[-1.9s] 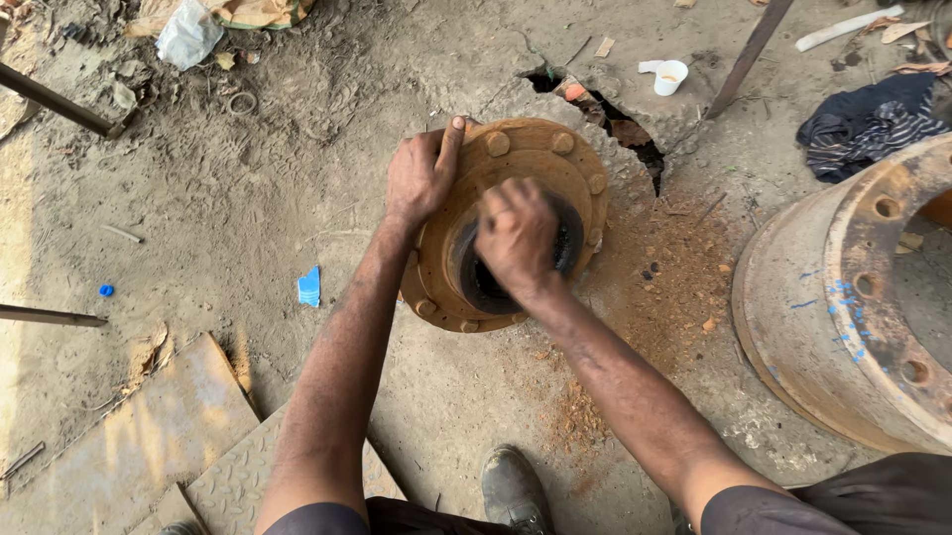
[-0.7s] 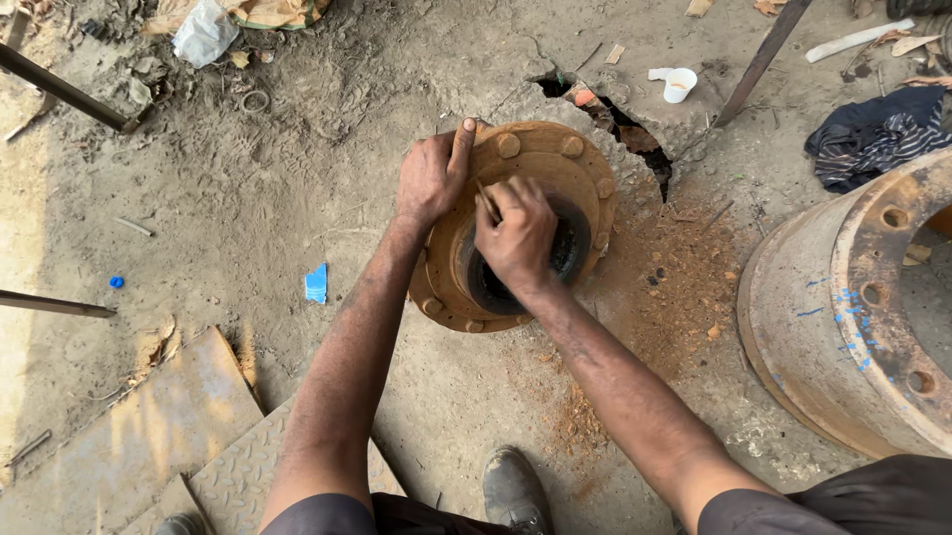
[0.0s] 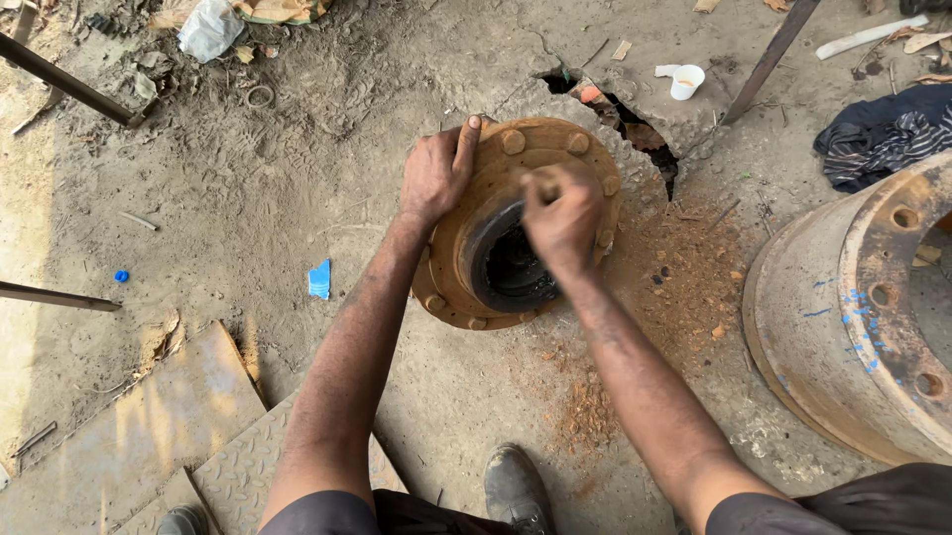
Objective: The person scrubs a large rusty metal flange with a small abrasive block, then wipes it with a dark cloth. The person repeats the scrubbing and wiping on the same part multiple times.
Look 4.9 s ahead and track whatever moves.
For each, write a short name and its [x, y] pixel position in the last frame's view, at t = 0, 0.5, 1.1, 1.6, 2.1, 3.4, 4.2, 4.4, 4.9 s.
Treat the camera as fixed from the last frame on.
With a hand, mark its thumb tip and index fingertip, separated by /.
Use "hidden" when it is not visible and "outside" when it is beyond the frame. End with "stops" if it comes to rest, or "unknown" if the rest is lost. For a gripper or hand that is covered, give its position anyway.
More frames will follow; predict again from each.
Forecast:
large rusty metal flange: [515, 224] [518, 223] [518, 219] [521, 220] [521, 219] stops
small flat abrasive block: [538, 183] [537, 187] [545, 163] [572, 161] [555, 173] [562, 165] [610, 232] [613, 227] [594, 269]
right hand: [530, 174]/[533, 182] [528, 168]/[532, 185] [545, 155]/[547, 165] [574, 154]/[582, 155] [552, 163]/[558, 167] [561, 158]/[572, 166] [606, 238]/[606, 247] [612, 228]/[611, 245] [597, 266]/[592, 273]

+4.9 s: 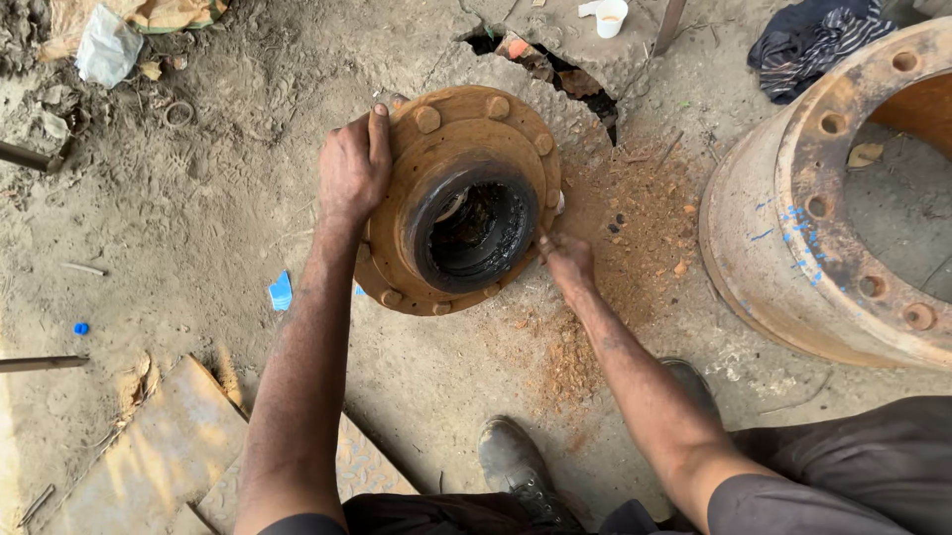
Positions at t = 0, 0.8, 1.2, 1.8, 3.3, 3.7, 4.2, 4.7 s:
large rusty metal flange: [457, 201] [453, 205] [453, 197] [443, 196] [421, 194] stops
small flat abrasive block: [541, 238] [539, 257] [487, 298] [438, 305] [416, 299] [416, 289] [399, 283] [403, 274]
left hand: [377, 108]/[383, 146] [380, 112]/[387, 125] [393, 118]/[384, 106] [380, 108]/[384, 107] [368, 105]/[370, 87] [341, 117]/[366, 111] stops
right hand: [544, 235]/[541, 241] [536, 255]/[527, 265] [494, 298]/[484, 307] [439, 306]/[433, 326] [418, 302]/[421, 321] [419, 291]/[431, 317] [403, 288]/[399, 303] [411, 280]/[405, 298]

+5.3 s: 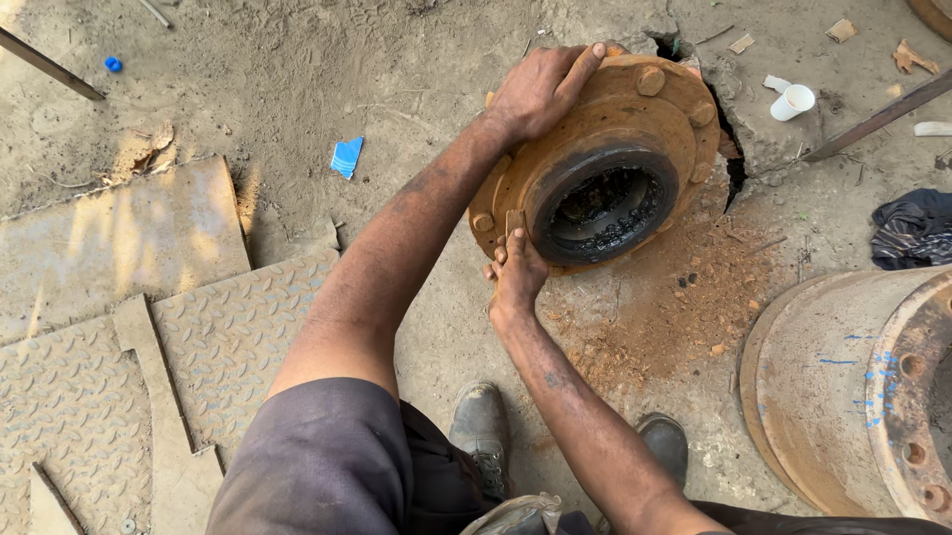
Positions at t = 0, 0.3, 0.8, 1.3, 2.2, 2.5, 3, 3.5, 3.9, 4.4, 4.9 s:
large rusty metal flange: [593, 163] [591, 165] [590, 172] [607, 178] [621, 187] [613, 192] [624, 185] [626, 185] [619, 182] [611, 187] [605, 179]
small flat abrasive block: [515, 224] [507, 230] [543, 273] [587, 282] [571, 286] [606, 278] [677, 235] [690, 211] [689, 185] [621, 127] [632, 123]
left hand: [594, 53]/[590, 59] [593, 54]/[591, 65] [594, 63]/[583, 62] [595, 72]/[580, 85] [603, 74]/[573, 100] [606, 73]/[583, 92] [610, 70]/[576, 101] [614, 69]/[578, 99] [605, 71]/[577, 97] [607, 69]/[590, 77] [613, 73]/[590, 88]
right hand: [519, 234]/[503, 238] [504, 238]/[491, 249] [541, 269]/[527, 286] [590, 278]/[585, 288] [574, 290]/[571, 279] [613, 279]/[616, 267] [686, 237]/[686, 227] [698, 215]/[704, 206] [698, 186]/[697, 175] [621, 127]/[625, 112] [626, 114]/[636, 110]

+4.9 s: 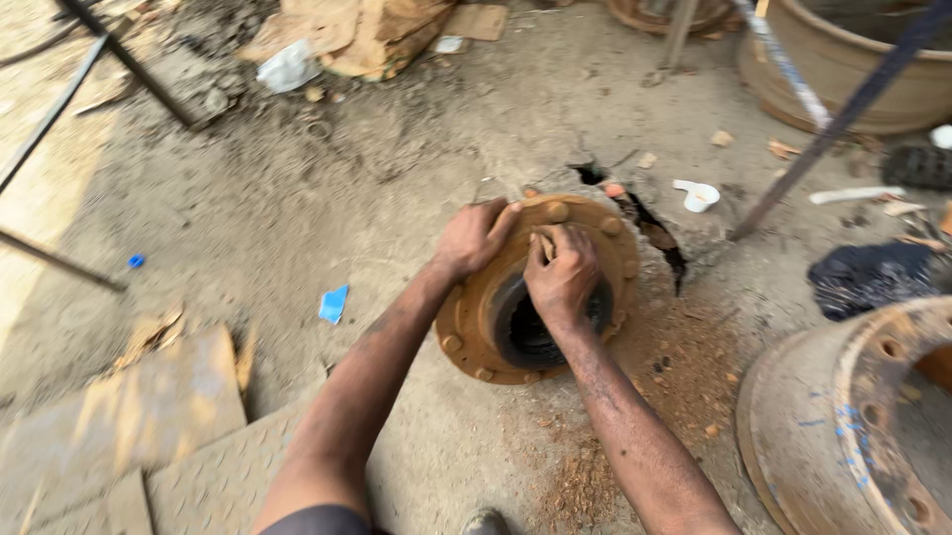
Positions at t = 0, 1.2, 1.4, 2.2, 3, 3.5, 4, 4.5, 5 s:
small flat abrasive block: [543, 242] [520, 259] [551, 247] [527, 260] [567, 252] [557, 235] [592, 240] [507, 269] [567, 242]
left hand: [518, 208]/[508, 219] [501, 207]/[499, 211] stops
right hand: [536, 236]/[543, 232] [518, 242]/[527, 240] [541, 242]/[553, 244] [518, 256]/[528, 252] [559, 250]/[572, 249] [562, 241]/[564, 219] [581, 237]/[584, 235] [502, 262]/[507, 265] [572, 242]/[569, 233]

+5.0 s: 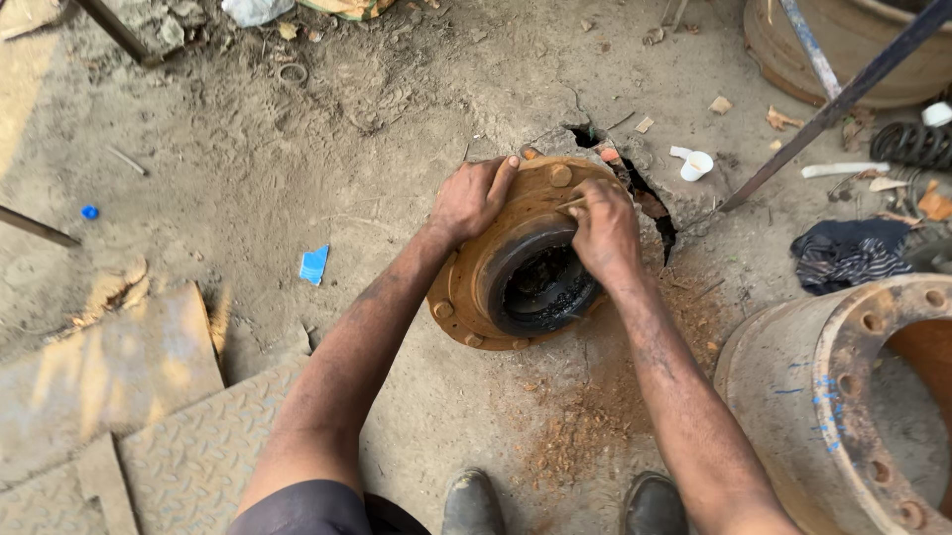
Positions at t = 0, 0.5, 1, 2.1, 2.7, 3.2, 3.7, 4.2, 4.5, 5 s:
large rusty metal flange: [531, 253] [529, 251] [521, 265] [531, 258] [532, 259] [520, 258] [512, 261] [517, 264] [519, 264] [510, 265]
small flat abrasive block: [573, 205] [527, 197] hidden [552, 211] [601, 240] [586, 226] [600, 238] [576, 231] [575, 220] [557, 217]
left hand: [515, 160]/[511, 168] [509, 179]/[521, 145] [513, 180]/[500, 179] [499, 169]/[486, 192] [497, 175]/[483, 196] [488, 170]/[474, 204] [489, 173]/[476, 196] stops
right hand: [578, 205]/[576, 196] [557, 207]/[533, 206] [568, 227]/[558, 214] [567, 208]/[559, 203] [606, 241]/[604, 250] [587, 229]/[589, 208] [606, 241]/[609, 248] [591, 229]/[590, 232] [592, 212]/[587, 214] [562, 226]/[563, 216]

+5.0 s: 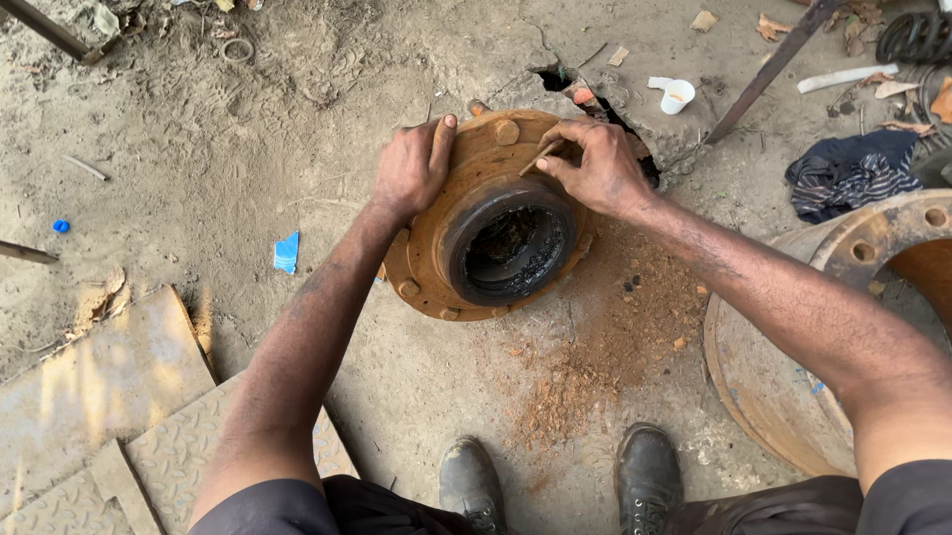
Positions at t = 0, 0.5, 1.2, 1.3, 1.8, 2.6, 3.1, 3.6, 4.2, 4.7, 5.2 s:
small flat abrasive block: [540, 156] [549, 170] [528, 166] [541, 167] [527, 167] [564, 180] [553, 171] [541, 167] [437, 193] [461, 182] [463, 191]
left hand: [450, 119]/[449, 143] [452, 118]/[452, 138] [444, 112]/[446, 142] [446, 113]/[446, 143] [449, 113]/[448, 145] [454, 120]/[449, 144] [451, 119]/[449, 142] [455, 118]/[451, 144] [443, 100]/[449, 116] [440, 116]/[456, 81] [425, 96]/[456, 120]
right hand: [546, 165]/[547, 154] [550, 172]/[545, 165] [533, 164]/[528, 157] [544, 166]/[539, 158] [530, 171]/[528, 159] [573, 178]/[566, 171] [562, 168]/[553, 163] [557, 162]/[543, 147] [453, 192]/[440, 188] [481, 175]/[467, 181] [485, 185]/[475, 191]

